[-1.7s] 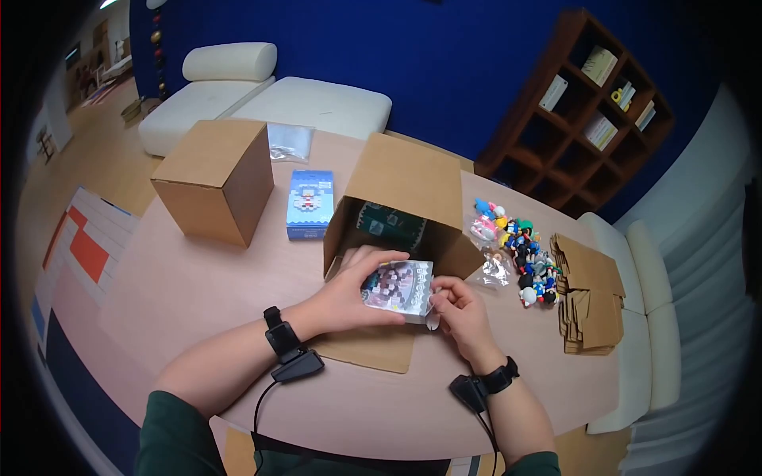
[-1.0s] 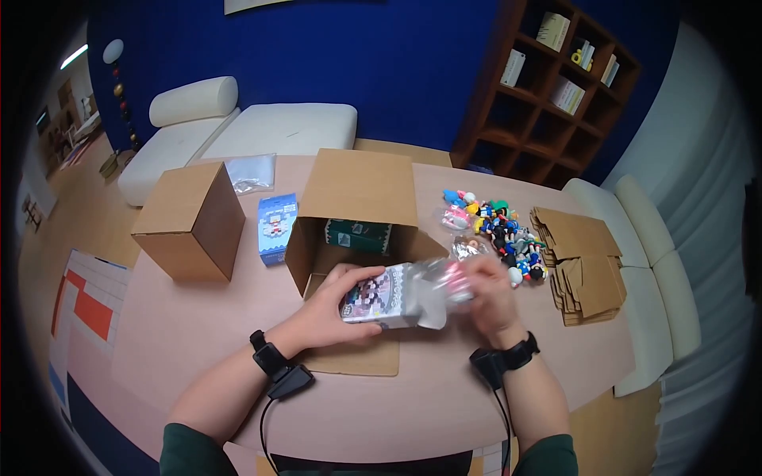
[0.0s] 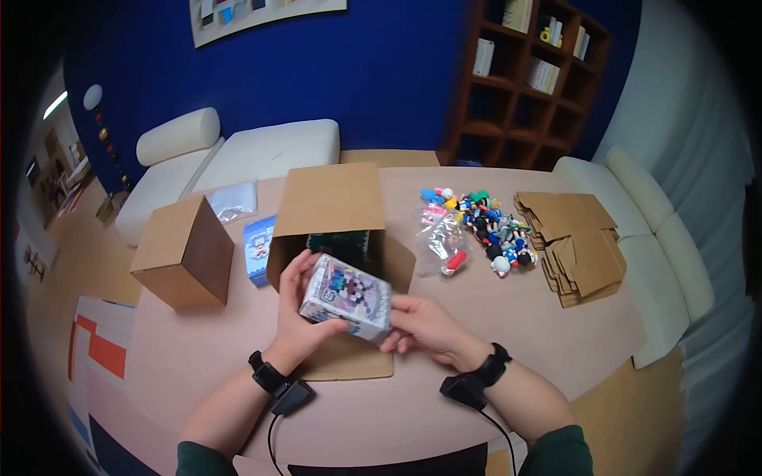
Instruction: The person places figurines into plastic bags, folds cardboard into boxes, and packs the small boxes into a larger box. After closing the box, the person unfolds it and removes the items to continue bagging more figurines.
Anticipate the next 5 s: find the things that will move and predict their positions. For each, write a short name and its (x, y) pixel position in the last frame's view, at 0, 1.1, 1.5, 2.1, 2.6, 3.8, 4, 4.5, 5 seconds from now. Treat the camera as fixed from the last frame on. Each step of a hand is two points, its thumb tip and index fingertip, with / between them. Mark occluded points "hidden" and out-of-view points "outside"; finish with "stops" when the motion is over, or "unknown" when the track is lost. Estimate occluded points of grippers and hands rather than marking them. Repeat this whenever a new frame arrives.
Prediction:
white and purple toy box: (346, 297) (373, 319) (357, 290) (365, 287) (198, 196) (250, 239) stops
green toy box: (343, 245) (343, 245) (343, 245) (343, 245) (343, 245) (354, 253) (354, 261) (330, 302) (354, 315)
bagged dark figurine: hidden hidden (446, 254) (442, 287) (437, 291) (449, 293) (451, 294) (449, 291) (444, 292)
left hand: (351, 327)/(306, 251) (374, 355)/(341, 289) (354, 320)/(317, 287) (358, 322)/(326, 286) (226, 243)/(182, 236) (366, 284)/(350, 231) (365, 296)/(352, 249) (296, 285)/(320, 281) (310, 281)/(358, 294)
right hand: (384, 309)/(369, 313) (382, 321)/(368, 313) (463, 252)/(463, 255) (457, 250)/(454, 253) (453, 254)/(448, 259) (430, 271)/(423, 273) (436, 266)/(426, 269) (434, 266)/(426, 268) (405, 306)/(403, 288)

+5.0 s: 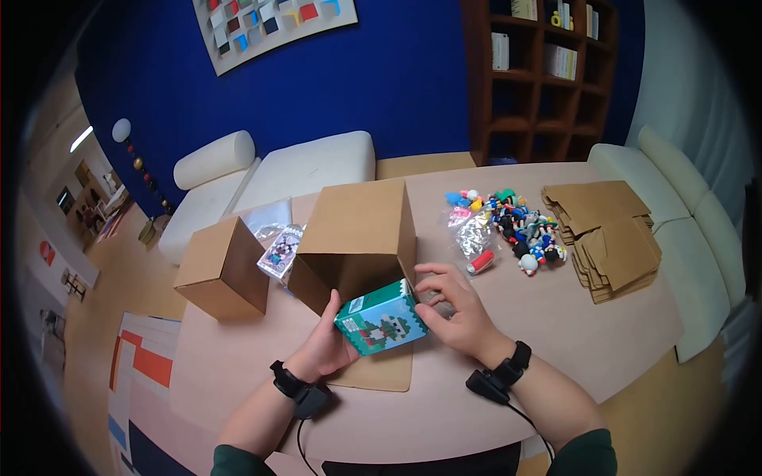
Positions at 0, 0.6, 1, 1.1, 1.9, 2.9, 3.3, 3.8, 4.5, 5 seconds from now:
green toy box: (381, 319) (378, 324) (375, 326) (377, 331) (375, 318) (353, 300) (356, 298) (358, 299) (373, 293) (382, 326)
bagged teal figurine: hidden hidden hidden hidden (465, 259) (474, 274) stops
bagged yellow figurine: hidden hidden hidden hidden hidden hidden hidden (411, 310) (471, 247) (468, 247)
left hand: (335, 289)/(384, 300) (368, 345)/(373, 308) (363, 341)/(372, 310) (368, 351)/(375, 313) (352, 327)/(368, 307) (320, 315)/(331, 290) (320, 305)/(337, 289) (316, 307)/(336, 289) (346, 321)/(345, 287) (336, 315)/(363, 310)
right hand: (422, 309)/(420, 292) (434, 301)/(416, 265) (421, 317)/(409, 306) (414, 325)/(408, 314) (479, 250)/(479, 245) (399, 326)/(389, 302) (421, 308)/(402, 300) (400, 328)/(403, 298) (500, 238)/(504, 240) (427, 347)/(413, 294)

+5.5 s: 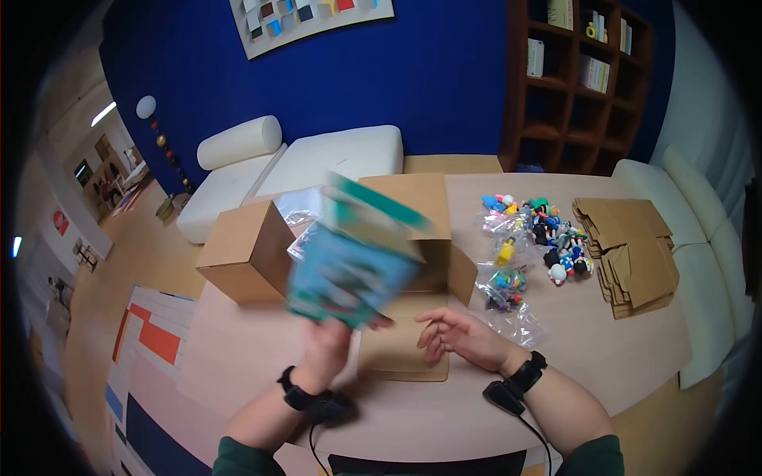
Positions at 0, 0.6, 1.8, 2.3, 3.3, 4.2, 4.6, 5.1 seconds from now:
green toy box: (355, 259) (302, 242) (297, 246) stops
brown cardboard box: (411, 236) (411, 236) (431, 240) (422, 255) (438, 263) (453, 287) (437, 267) (439, 305)
left hand: (337, 317)/(351, 279) (286, 261)/(303, 293) (384, 266)/(406, 256) (400, 270)/(425, 267) (404, 272)/(426, 272) (395, 238)/(407, 228) (388, 207)/(398, 192) (350, 250)/(367, 222)
right hand: (447, 314)/(418, 317) (434, 345)/(415, 333) (449, 361)/(424, 374) (437, 342)/(433, 313) (488, 345)/(504, 320) (581, 429)/(633, 280) (504, 396)/(483, 319) (528, 316)/(525, 272)

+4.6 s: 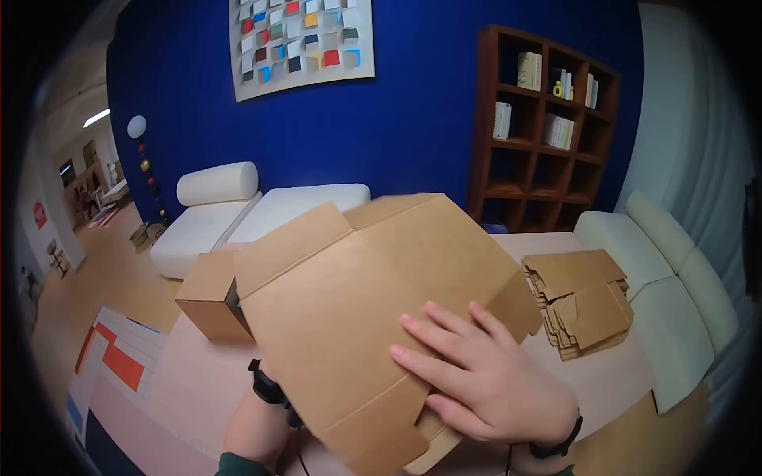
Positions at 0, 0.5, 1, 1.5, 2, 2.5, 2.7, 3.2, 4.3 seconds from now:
green toy box: (267, 293) (267, 293) (267, 293) (267, 293) (267, 293) (267, 293) (267, 293) (292, 278) (286, 279)
brown cardboard box: (375, 315) (376, 345) (579, 194) (588, 291) (571, 286) (574, 295) stops
left hand: (338, 268)/(349, 256) (309, 299)/(324, 278) (364, 301)/(376, 299) (373, 318)/(389, 322) (380, 322)/(393, 322) (384, 330)/(388, 327) (315, 305)/(308, 290) (292, 307)/(296, 270) (305, 308)/(289, 265)
right hand: (424, 413)/(401, 351) (438, 351)/(432, 318) (606, 233)/(608, 205) (563, 301)/(568, 303) (528, 278)/(537, 271) (380, 401)/(395, 392) (386, 410)/(397, 396) (386, 415)/(390, 396) (392, 408)/(384, 388)

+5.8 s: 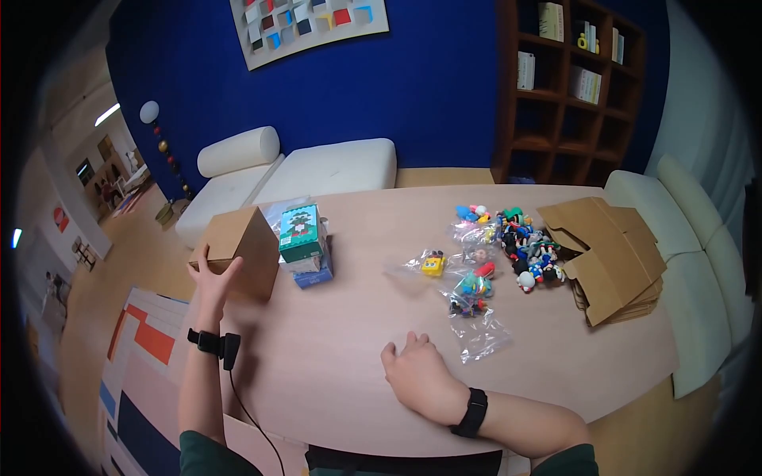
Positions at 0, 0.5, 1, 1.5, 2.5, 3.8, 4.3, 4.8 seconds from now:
white and purple toy box: (308, 257) (308, 257) (308, 257) (308, 257) (284, 257) (238, 278) stops
green toy box: (300, 232) (300, 232) (300, 232) (300, 232) (278, 232) (232, 254) stops
blue toy box: (314, 273) (314, 273) (314, 273) (314, 273) (283, 274) (240, 291) stops
brown cardboard box: (239, 251) (221, 260) (363, 282) (397, 287) (397, 287) (356, 269) (347, 260) (357, 255)
left hand: (240, 261)/(203, 243) (178, 279)/(167, 264) (315, 346)/(286, 261) (318, 288)/(291, 250) (291, 275)/(245, 247) (312, 272)/(329, 258) (278, 262)/(286, 250) (304, 261)/(291, 256)
right hand: (396, 369)/(400, 344) (407, 366)/(401, 345) (394, 367)/(394, 353) (402, 377)/(406, 374) (403, 391)/(402, 374) (382, 313)/(398, 269) (429, 280)/(423, 267) (432, 250)/(427, 240)

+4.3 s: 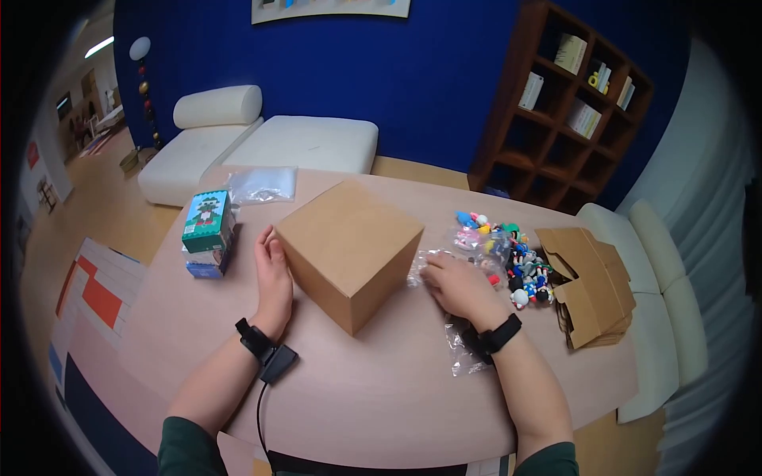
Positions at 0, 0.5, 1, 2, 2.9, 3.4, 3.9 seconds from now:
brown cardboard box: (349, 251) (359, 246) (362, 225) (368, 232) (349, 243) (359, 238) (332, 235)
bagged yellow figurine: (425, 270) (438, 268) (444, 267) (456, 265) stops
left hand: (268, 241)/(274, 227) (297, 244)/(278, 235) (324, 260)/(304, 216) (314, 274)/(312, 266) (336, 287)/(314, 246) (300, 279)/(307, 258) (265, 250)/(244, 226)
right hand: (432, 285)/(427, 270) (445, 256)/(438, 244) (412, 254)/(416, 218) (403, 296)/(416, 265) (376, 335)/(363, 290) (390, 323)/(404, 277) (386, 311)/(413, 259)

